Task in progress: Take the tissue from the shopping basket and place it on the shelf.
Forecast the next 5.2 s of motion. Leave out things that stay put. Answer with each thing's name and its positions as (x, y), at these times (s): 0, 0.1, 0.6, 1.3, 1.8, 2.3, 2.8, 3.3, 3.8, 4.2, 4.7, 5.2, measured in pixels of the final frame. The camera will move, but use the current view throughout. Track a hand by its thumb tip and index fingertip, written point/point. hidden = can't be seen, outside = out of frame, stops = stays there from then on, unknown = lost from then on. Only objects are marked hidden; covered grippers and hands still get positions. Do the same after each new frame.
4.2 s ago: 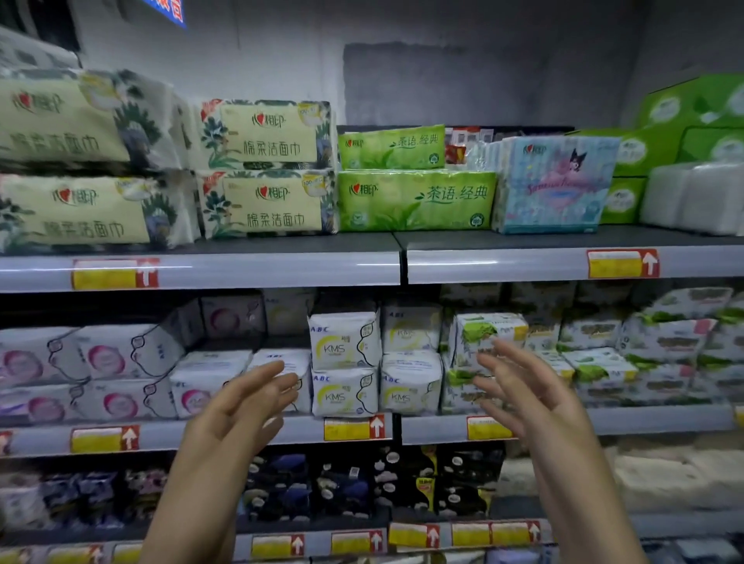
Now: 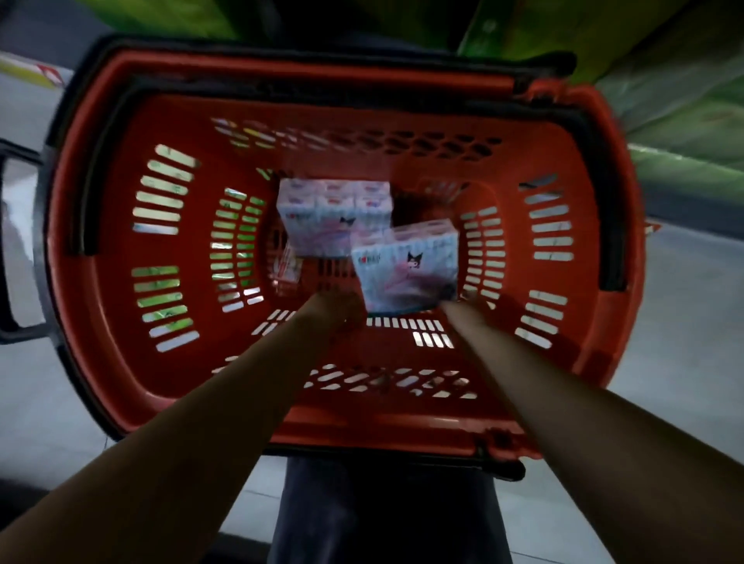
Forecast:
blue Sanrio tissue pack: (406, 267) (406, 267) (405, 265) (393, 244) (426, 283) hidden hidden hidden hidden hidden hidden hidden
left hand: (356, 305)/(359, 304) (362, 304)/(366, 295) (377, 294)/(376, 280) (367, 276)/(369, 264) (327, 305)/(326, 289) unknown
right hand: (439, 300)/(443, 300) (440, 300)/(462, 282) (432, 273)/(442, 261) (427, 208)/(437, 195) (511, 236)/(513, 223) unknown

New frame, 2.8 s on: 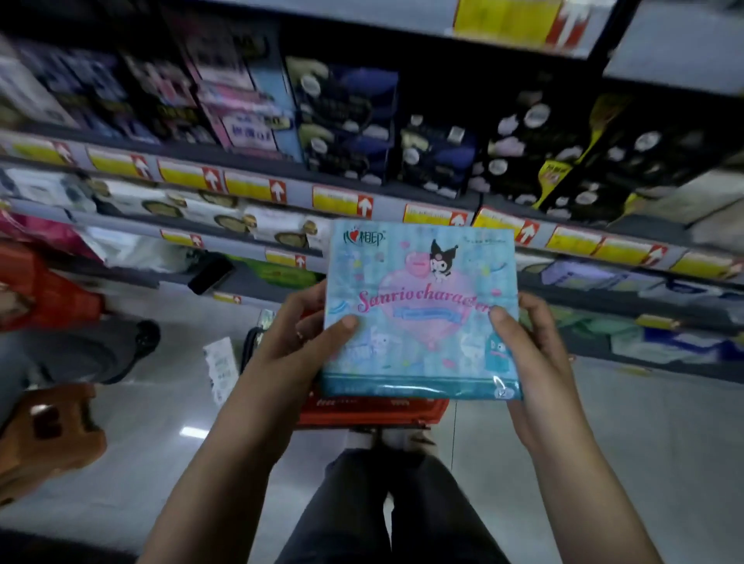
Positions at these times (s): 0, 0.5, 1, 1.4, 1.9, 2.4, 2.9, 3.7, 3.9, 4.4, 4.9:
blue Sanrio tissue pack: (421, 309) (572, 120) outside hidden hidden hidden hidden hidden hidden hidden hidden
right hand: (495, 317)/(498, 302) outside/(701, 125) unknown

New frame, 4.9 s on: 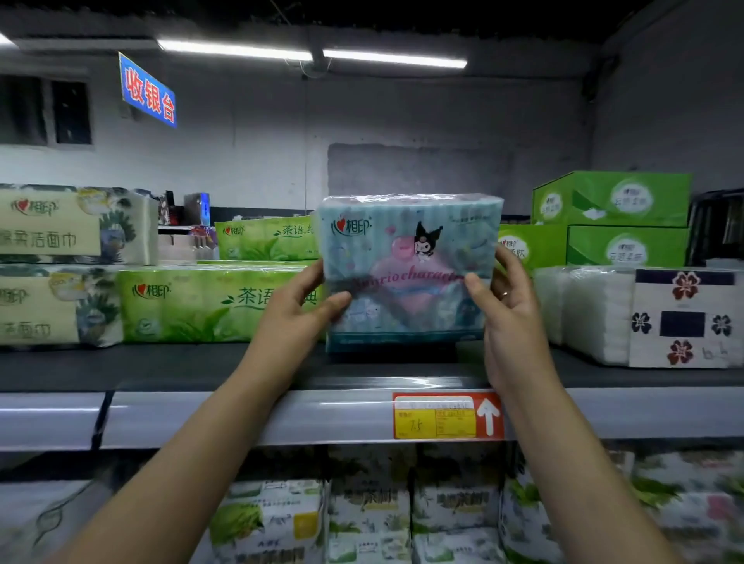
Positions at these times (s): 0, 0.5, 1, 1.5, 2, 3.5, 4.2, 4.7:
blue Sanrio tissue pack: (408, 272) (395, 296) stops
left hand: (350, 298)/(344, 264) (336, 314)/(338, 271) (343, 281)/(306, 243) (309, 276)/(292, 244) (277, 280)/(258, 240) outside unknown
right hand: (463, 275)/(480, 241) (446, 290)/(463, 266) (452, 277)/(488, 240) (461, 274)/(503, 238) (497, 276)/(531, 231) (303, 363)/(333, 277) outside outside

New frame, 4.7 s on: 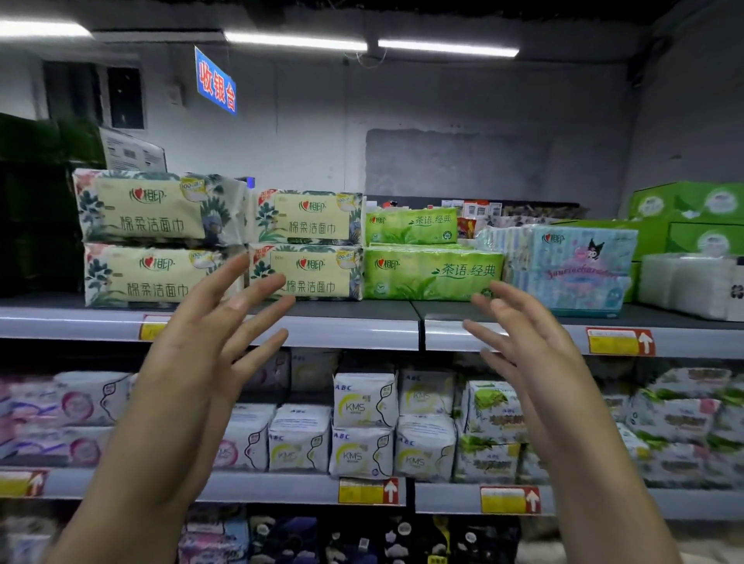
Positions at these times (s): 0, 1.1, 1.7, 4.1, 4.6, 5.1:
left hand: (243, 292)/(252, 252) (270, 479)/(284, 455) (296, 499)/(313, 473) unknown
right hand: (489, 297)/(483, 273) (482, 444)/(460, 413) (472, 481)/(458, 457) outside outside outside

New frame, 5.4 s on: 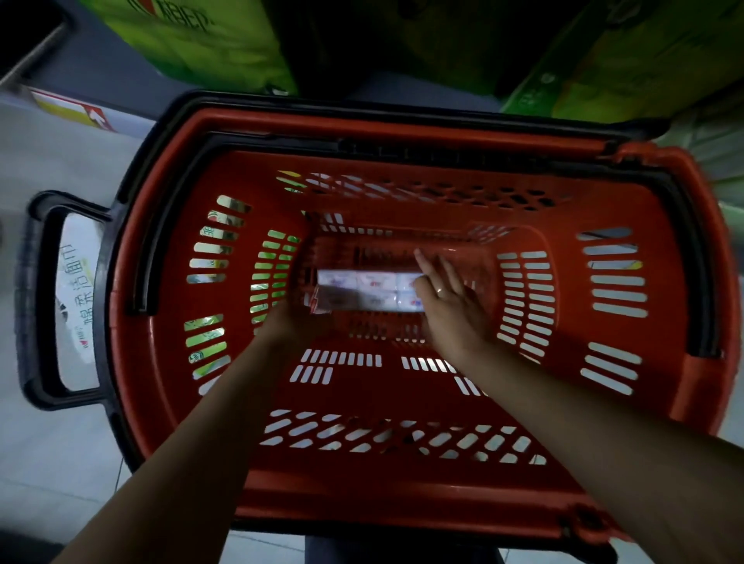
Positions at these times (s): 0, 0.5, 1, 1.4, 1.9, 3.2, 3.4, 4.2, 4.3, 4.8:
blue Sanrio tissue pack: (370, 291) (378, 295) (388, 300) (412, 372) hidden hidden hidden hidden hidden hidden

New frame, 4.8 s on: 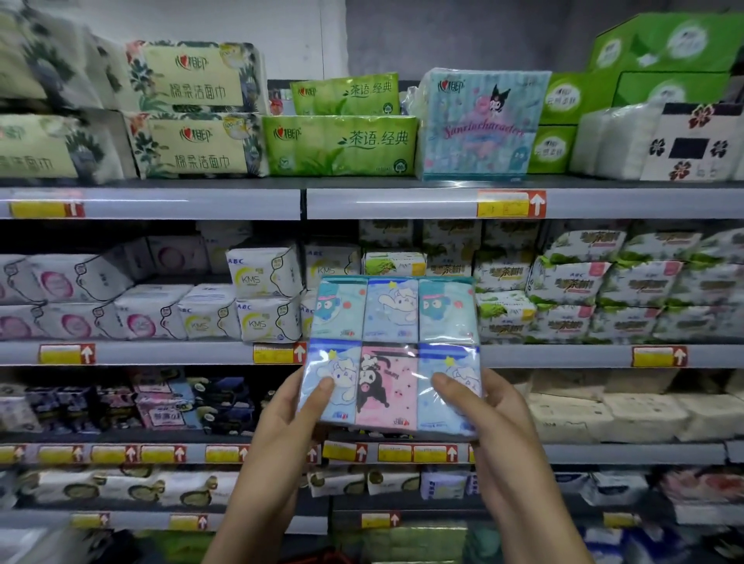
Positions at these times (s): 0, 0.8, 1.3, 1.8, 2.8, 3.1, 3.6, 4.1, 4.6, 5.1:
blue Sanrio tissue pack: (392, 355) (378, 334) (380, 320) (402, 305) (419, 330) (412, 347) (404, 374) (400, 365) (395, 382) (430, 355)
left hand: (333, 381)/(333, 353) (357, 327)/(374, 325) (361, 313)/(357, 310) (422, 327)/(365, 297) (331, 318)/(334, 307) (315, 319)/(335, 323) (358, 365)/(362, 361) (341, 376)/(352, 357) (331, 387)/(349, 366) (381, 358)/(386, 341)
right hand: (423, 383)/(435, 359) (401, 363)/(388, 328) (400, 383)/(435, 300) (466, 321)/(418, 333) (471, 330)/(455, 329) (470, 339)/(450, 333) (460, 343)/(436, 342) (456, 366)/(453, 362) (455, 392)/(447, 375) (491, 367)/(479, 352)

